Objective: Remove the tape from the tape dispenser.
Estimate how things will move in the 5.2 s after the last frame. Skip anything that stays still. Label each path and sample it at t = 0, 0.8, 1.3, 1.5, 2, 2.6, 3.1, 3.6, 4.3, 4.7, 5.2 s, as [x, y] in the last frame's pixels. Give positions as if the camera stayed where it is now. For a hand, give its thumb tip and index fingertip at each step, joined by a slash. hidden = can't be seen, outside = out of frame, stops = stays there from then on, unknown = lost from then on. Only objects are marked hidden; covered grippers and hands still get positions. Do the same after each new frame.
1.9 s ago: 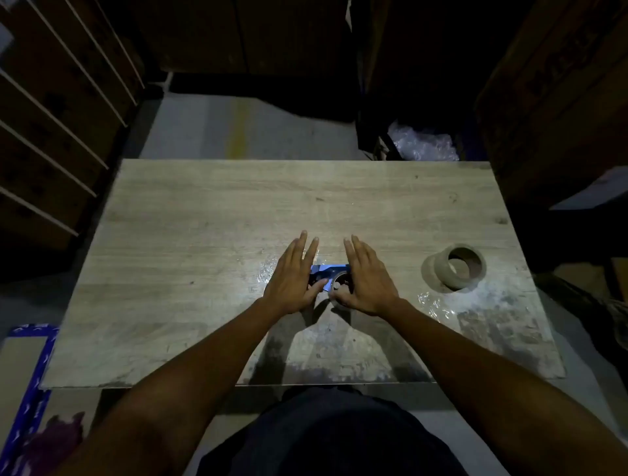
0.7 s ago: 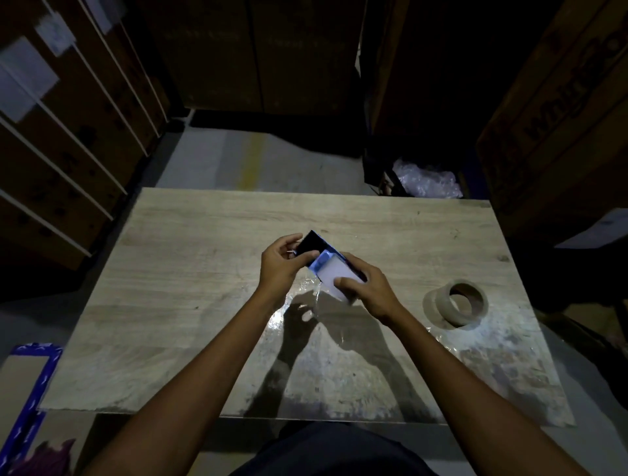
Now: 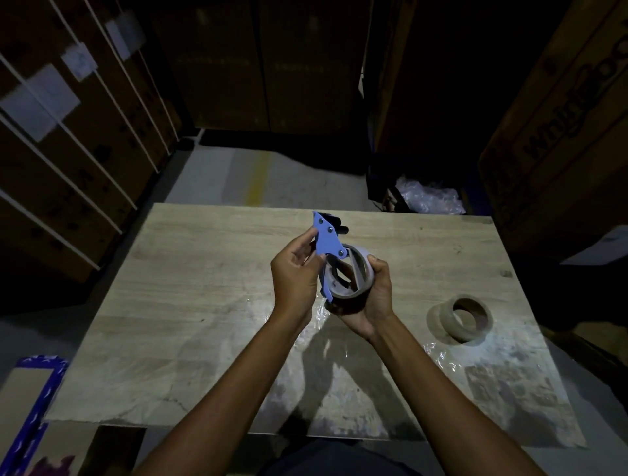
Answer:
blue tape dispenser: [332, 250] [342, 219] [333, 216] [328, 218] [348, 217] [351, 247] [338, 286] [334, 302] [331, 309] stops
empty cardboard tape roll: [348, 274] [348, 250] [319, 249] [315, 249] [337, 254] [340, 278] [334, 311] [335, 329] [331, 339] [332, 339] [335, 335]
left hand: [323, 256]/[314, 231] [343, 234]/[347, 225] [326, 256]/[331, 242] [325, 256]/[329, 242] [335, 246]/[340, 212] [341, 265]/[345, 266] [329, 307]/[330, 312] [328, 330]/[331, 324] [321, 337]/[330, 328] [325, 336]/[328, 333] [325, 336]/[326, 332]
right hand: [359, 256]/[323, 259] [326, 260]/[366, 222] [311, 268]/[336, 233] [314, 264]/[328, 234] [358, 241]/[350, 231] [362, 261]/[351, 257] [348, 296]/[339, 293] [344, 317]/[334, 309] [348, 315]/[339, 311] [355, 317]/[350, 310] [319, 355]/[340, 311]

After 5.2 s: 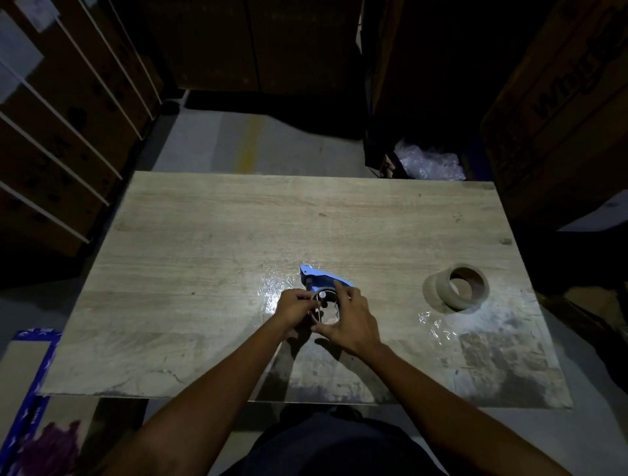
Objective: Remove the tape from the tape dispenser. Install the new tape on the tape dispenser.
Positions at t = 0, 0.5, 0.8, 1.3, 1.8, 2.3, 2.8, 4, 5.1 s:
empty cardboard tape roll: [329, 306] [328, 300] [332, 298] [332, 300] [350, 260] [353, 230] [360, 213] [388, 204] [472, 217]
left hand: [319, 308]/[320, 303] [311, 289]/[321, 297] [311, 287]/[321, 299] [313, 286]/[328, 299] [325, 248]/[336, 248] [347, 232]/[330, 197] [329, 209]/[340, 213] [358, 186]/[360, 172] [443, 220]/[453, 210]
right hand: [312, 326]/[334, 282] [311, 319]/[329, 283] [316, 317]/[335, 283] [314, 310]/[335, 283] [349, 271]/[345, 246] [353, 256]/[349, 203] [331, 239]/[378, 177] [363, 231]/[418, 175] [460, 221]/[487, 206]

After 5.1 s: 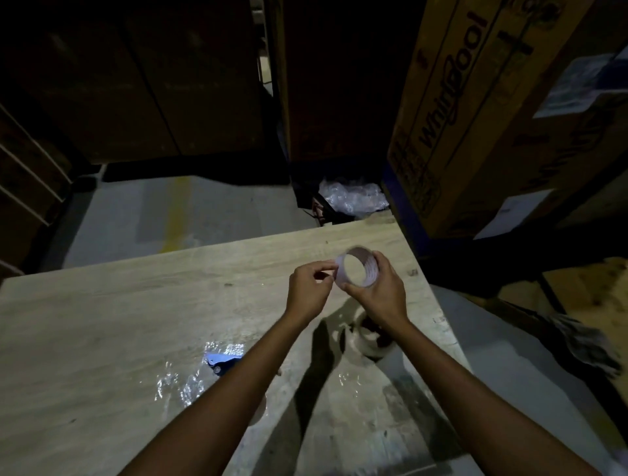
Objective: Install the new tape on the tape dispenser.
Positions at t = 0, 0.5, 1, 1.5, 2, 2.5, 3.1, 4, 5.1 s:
blue tape dispenser: [226, 364] [226, 364] [226, 364] [226, 364] [226, 364] [226, 364] [226, 364] [238, 366] [224, 333]
empty cardboard tape roll: [356, 269] [370, 276] stops
full roll of clear tape: [373, 336] [373, 336] [373, 336] [367, 335] [313, 356] [236, 390] [228, 402] [222, 406] [209, 371]
left hand: [328, 278]/[337, 266] [342, 299]/[341, 290] [345, 314]/[349, 310] [347, 336]/[355, 330] [285, 352]/[290, 341] [207, 393]/[212, 379] [207, 400]/[209, 392] [207, 391]/[205, 400] [194, 358]/[202, 355]
right hand: [340, 279]/[367, 255] [358, 283]/[380, 260] [370, 290]/[395, 270] [352, 351]/[373, 309] [290, 374]/[320, 320] [213, 426]/[247, 351] [207, 433]/[244, 369] [248, 378]/[255, 368] [220, 349]/[230, 342]

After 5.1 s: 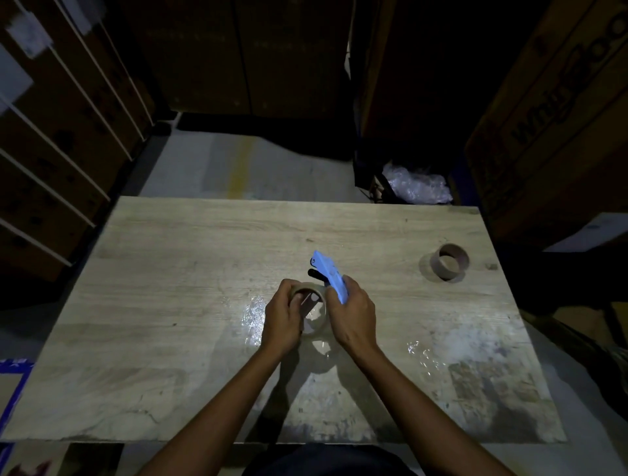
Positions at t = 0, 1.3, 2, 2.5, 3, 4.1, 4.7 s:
blue tape dispenser: [329, 277] [360, 255] [338, 246] [322, 243] [310, 240] [308, 238] [309, 231]
full roll of clear tape: [310, 307] [350, 289] [341, 282] [324, 284] [308, 284] [307, 286] [312, 285]
left hand: [299, 293]/[306, 292] [343, 284]/[351, 278] [351, 292]/[333, 254] [329, 297]/[313, 252] [299, 278]/[294, 248] [289, 268]/[298, 243] [295, 258]/[293, 239]
right hand: [330, 288]/[332, 286] [373, 271]/[355, 273] [351, 261]/[350, 246] [329, 269]/[329, 264] [314, 272]/[314, 271] [311, 262]/[316, 265] [311, 258]/[315, 255]

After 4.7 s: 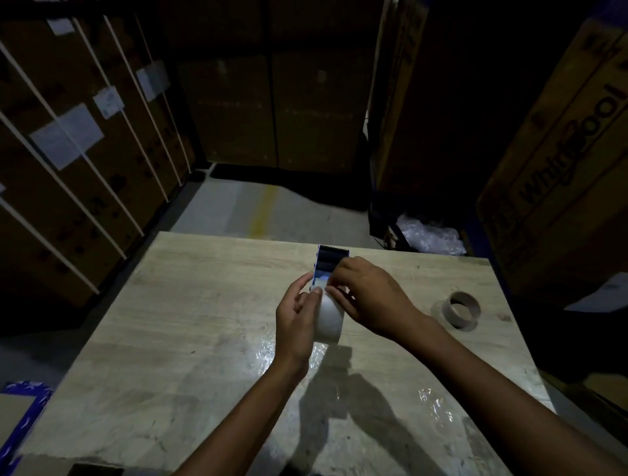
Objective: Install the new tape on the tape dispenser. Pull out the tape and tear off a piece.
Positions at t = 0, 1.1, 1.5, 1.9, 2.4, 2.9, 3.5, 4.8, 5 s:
blue tape dispenser: [328, 266] [346, 258] [350, 258] [347, 256] [348, 261] [345, 276] [342, 287] [341, 272] [341, 275]
full roll of clear tape: [328, 314] [344, 303] [346, 303] [339, 301] [340, 305] [343, 312] [342, 318] [365, 303] [370, 305]
left hand: [315, 288]/[314, 272] [355, 291]/[334, 255] [351, 278]/[340, 251] [343, 279]/[337, 249] [344, 267]/[339, 254] [335, 250]/[348, 266] [340, 273]/[348, 278] [323, 262]/[324, 258] [323, 269]/[322, 266]
right hand: [329, 288]/[332, 287] [343, 232]/[349, 234] [344, 218]/[348, 224] [348, 210]/[347, 219] [349, 219]/[349, 229] [340, 251]/[343, 262] [336, 260]/[334, 268] [371, 266]/[365, 272] [372, 265]/[361, 270]

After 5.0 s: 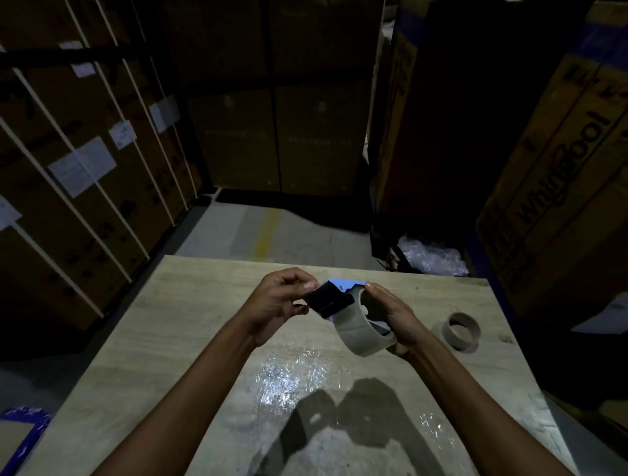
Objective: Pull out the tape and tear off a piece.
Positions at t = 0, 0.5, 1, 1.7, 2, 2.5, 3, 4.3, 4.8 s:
blue tape dispenser: [336, 296] [339, 308] [324, 347] [312, 365] [315, 365] [319, 371] [317, 370] [288, 366] [336, 396]
full roll of clear tape: [364, 326] [371, 333] [359, 355] [336, 375] [330, 381] hidden hidden [304, 361] [347, 405]
left hand: [316, 290]/[316, 288] [315, 302]/[305, 296] [315, 339]/[307, 346] [295, 378]/[294, 364] [295, 378]/[294, 364] [302, 377]/[306, 377] [308, 382]/[313, 365] unknown
right hand: [365, 286]/[355, 291] [368, 294]/[364, 302] [341, 328]/[347, 327] [322, 361]/[330, 348] [315, 373]/[321, 359] [318, 384]/[321, 368] [316, 383]/[318, 366] [257, 384]/[270, 368] [326, 390]/[334, 374]

